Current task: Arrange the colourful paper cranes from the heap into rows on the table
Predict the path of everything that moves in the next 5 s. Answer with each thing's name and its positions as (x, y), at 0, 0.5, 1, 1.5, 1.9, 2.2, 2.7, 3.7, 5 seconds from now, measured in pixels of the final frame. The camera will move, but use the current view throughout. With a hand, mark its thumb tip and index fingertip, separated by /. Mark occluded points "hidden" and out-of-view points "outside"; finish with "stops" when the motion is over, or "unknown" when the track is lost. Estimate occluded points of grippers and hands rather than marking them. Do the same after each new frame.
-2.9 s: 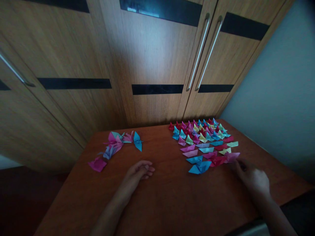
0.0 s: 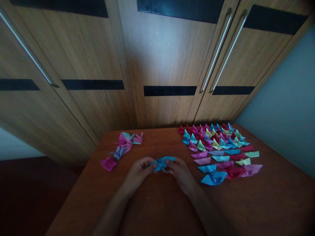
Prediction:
blue paper crane: (161, 164) (161, 167) (161, 171) (162, 168) (162, 169) (162, 167) (161, 163) (160, 167) (162, 166)
left hand: (158, 165)/(158, 167) (158, 168)/(159, 169) (160, 170)/(160, 173) (159, 168)/(161, 172) (157, 169)/(158, 173) (155, 167)/(154, 171) (151, 163)/(148, 172) (160, 168)/(161, 165) (159, 167)/(159, 167)
right hand: (165, 161)/(161, 162) (167, 165)/(165, 164) (164, 168)/(162, 171) (168, 164)/(168, 169) (171, 166)/(171, 170) (173, 163)/(174, 169) (175, 158)/(178, 168) (164, 165)/(163, 166) (166, 165)/(164, 165)

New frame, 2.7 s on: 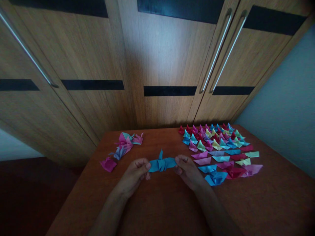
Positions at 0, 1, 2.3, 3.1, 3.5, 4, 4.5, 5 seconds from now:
left hand: (151, 163)/(149, 172) (160, 169)/(161, 166) (160, 167)/(160, 168) (156, 167)/(156, 166) (155, 162)/(154, 166) (159, 165)/(159, 169) (157, 163)/(157, 168) (159, 162)/(158, 167)
right hand: (175, 159)/(178, 168) (165, 166)/(164, 167) (167, 165)/(164, 166) (173, 160)/(168, 159) (170, 158)/(168, 157) (168, 162)/(167, 157) (173, 155)/(172, 152) (166, 164)/(163, 163)

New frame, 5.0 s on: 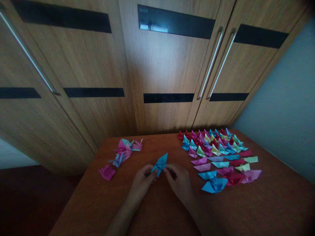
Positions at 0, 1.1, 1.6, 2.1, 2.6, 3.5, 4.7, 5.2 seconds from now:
blue paper crane: (160, 165) (273, 180) (265, 173) stops
left hand: (159, 169)/(158, 174) (167, 176)/(166, 180) stops
right hand: (166, 171)/(163, 170) (279, 187)/(280, 187) (268, 180)/(269, 177) (270, 183)/(272, 181) (251, 181)/(252, 177) (253, 180)/(257, 179) (252, 179)/(256, 181) (252, 185)/(252, 182)

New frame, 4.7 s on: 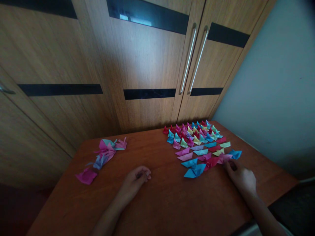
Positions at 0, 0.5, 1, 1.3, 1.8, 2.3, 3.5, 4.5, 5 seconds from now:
magenta paper crane: (87, 176) (87, 176) (87, 176) (87, 176) (87, 176) (87, 176) (93, 177) (102, 177) (129, 170)
left hand: (150, 171)/(151, 176) (149, 171)/(150, 176) (150, 172)/(150, 176) (150, 171)/(151, 176) (150, 172)/(151, 176) (150, 172)/(151, 176) (98, 175)/(95, 169) (102, 177)/(103, 176) (127, 176)/(131, 175)
right hand: (225, 162)/(229, 163) (224, 167)/(225, 165) (211, 167)/(213, 164) (212, 166)/(214, 165) (213, 166)/(215, 165) (225, 165)/(230, 161) (145, 172)/(142, 175) (145, 172)/(141, 175) (138, 184)/(134, 170)

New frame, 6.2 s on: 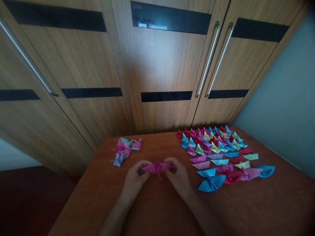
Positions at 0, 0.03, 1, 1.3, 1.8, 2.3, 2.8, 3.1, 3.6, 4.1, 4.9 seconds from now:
magenta paper crane: (157, 168) (158, 168) (156, 173) (157, 174) (158, 174) (157, 175) (157, 179) (158, 180) (157, 177) (155, 176) (155, 171)
left hand: (153, 169)/(153, 167) (154, 169)/(153, 167) (154, 176)/(158, 172) (156, 177)/(156, 178) (155, 174)/(153, 180) (155, 176)/(156, 180) (155, 183)/(158, 186) (156, 180)/(157, 186) (153, 179)/(154, 184) (149, 178)/(149, 183) (149, 172)/(148, 178)
right hand: (164, 167)/(164, 163) (164, 167)/(164, 165) (160, 173)/(160, 172) (161, 173)/(161, 173) (163, 173)/(162, 172) (161, 173)/(161, 175) (162, 177)/(162, 181) (164, 177)/(165, 183) (165, 175)/(164, 178) (164, 172)/(164, 177) (166, 168)/(167, 175)

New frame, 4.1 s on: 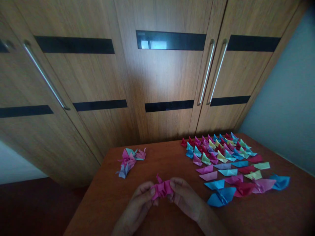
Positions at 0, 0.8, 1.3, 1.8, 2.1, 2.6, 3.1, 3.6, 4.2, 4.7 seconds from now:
magenta paper crane: (162, 189) (161, 183) (165, 182) (165, 182) (167, 181) (166, 180) (165, 182) (164, 181) (164, 183) (165, 180)
left hand: (156, 190)/(156, 196) (155, 184)/(154, 191) (158, 185)/(155, 197) (162, 186)/(163, 196) (162, 184)/(161, 193) (158, 182)/(157, 196) (161, 184)/(163, 186) (160, 183)/(159, 188) (158, 186)/(159, 189) (159, 186)/(160, 186)
right hand: (171, 185)/(170, 190) (172, 180)/(173, 187) (176, 172)/(178, 181) (169, 178)/(167, 180) (174, 175)/(172, 179) (178, 171)/(174, 178) (173, 174)/(170, 183) (171, 174)/(167, 179) (174, 174)/(171, 179) (175, 172)/(170, 173)

